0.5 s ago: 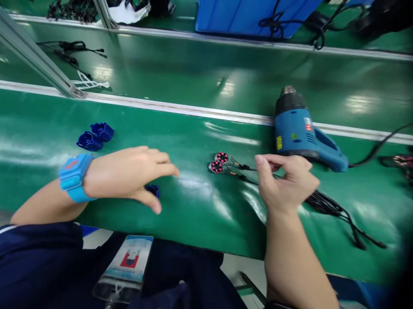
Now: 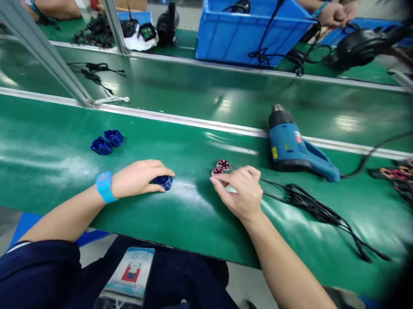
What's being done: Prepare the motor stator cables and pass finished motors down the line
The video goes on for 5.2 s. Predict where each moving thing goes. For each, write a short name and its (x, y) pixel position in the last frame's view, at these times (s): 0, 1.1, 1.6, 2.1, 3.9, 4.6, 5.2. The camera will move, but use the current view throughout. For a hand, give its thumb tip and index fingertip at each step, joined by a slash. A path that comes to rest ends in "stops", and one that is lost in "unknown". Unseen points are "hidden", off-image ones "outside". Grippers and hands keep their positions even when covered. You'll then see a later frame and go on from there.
blue plastic motor housing: (163, 182) (160, 167) (160, 167) (160, 167) (160, 167) (162, 172) (139, 148)
blue plastic motor housing: (114, 137) (169, 184) (172, 196) (176, 189) (168, 207) (175, 190) (143, 163)
blue plastic motor housing: (101, 146) (101, 146) (101, 146) (101, 146) (101, 146) (157, 157) (134, 138)
left hand: (165, 191)/(175, 174) (153, 193)/(159, 187) (164, 206)/(166, 184) (127, 145)/(113, 117) (159, 206)/(175, 190) (168, 196)/(179, 181) (138, 149)/(135, 122)
right hand: (211, 176)/(213, 179) (182, 194)/(184, 181) (182, 195)/(180, 187) (184, 193)/(185, 187) (179, 198)/(174, 193) (183, 190)/(178, 186) (178, 197)/(177, 183)

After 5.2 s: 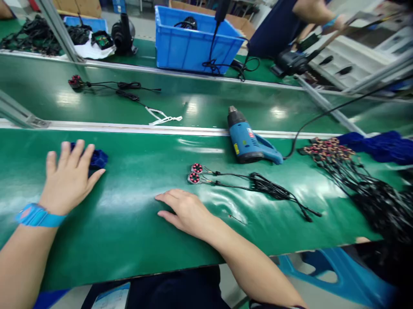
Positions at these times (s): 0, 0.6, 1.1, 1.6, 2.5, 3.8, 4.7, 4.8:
blue plastic motor housing: (105, 170) (71, 147) (71, 147) (71, 147) (71, 147) (71, 147) hidden hidden
blue plastic motor housing: (117, 185) (79, 165) stops
blue plastic motor housing: (97, 160) (92, 152) stops
red stator with black cable: (124, 85) (124, 85) (138, 82) (153, 79) (163, 149) (214, 200) (235, 199) (237, 199)
red stator with black cable: (125, 94) (125, 94) (137, 88) (150, 82) (151, 156) (212, 215) (236, 213) (237, 213)
right hand: (159, 214)/(156, 199) (162, 224)/(158, 207) (151, 214)/(155, 207) (155, 218)/(154, 203) (182, 180)/(185, 166) (254, 238)/(243, 231) (268, 223)/(264, 217) (270, 223)/(266, 217)

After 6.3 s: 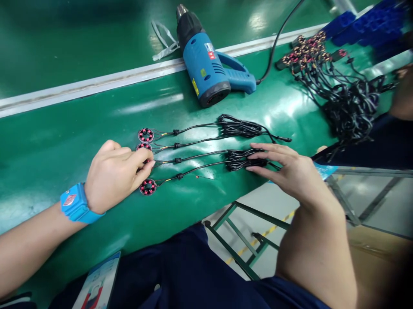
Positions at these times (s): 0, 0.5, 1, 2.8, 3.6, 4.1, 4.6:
blue heat gun: (205, 65) (205, 65) (205, 69) outside outside outside (220, 305)
left hand: (152, 163)/(149, 162) (150, 198)/(146, 196) (151, 206)/(149, 205) outside (161, 182)/(148, 175) (134, 216)/(128, 211) (153, 241)/(146, 253)
right hand: (248, 165)/(248, 158) (252, 115)/(260, 94) (225, 90)/(227, 77) outside outside outside/(242, 303) outside/(247, 299)

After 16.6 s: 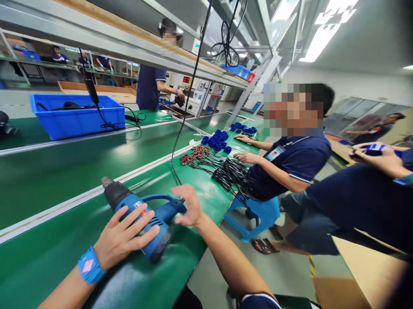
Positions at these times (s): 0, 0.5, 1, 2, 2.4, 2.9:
blue heat gun: (141, 220) (132, 192) (146, 182) stops
left hand: (142, 232)/(156, 230) (140, 223)/(152, 210) (167, 270)/(172, 247) (174, 274)/(179, 255) (173, 281)/(177, 258) (172, 276)/(180, 256)
right hand: (177, 217)/(174, 190) (153, 198)/(150, 187) (160, 187)/(157, 178) (137, 208)/(145, 206) stops

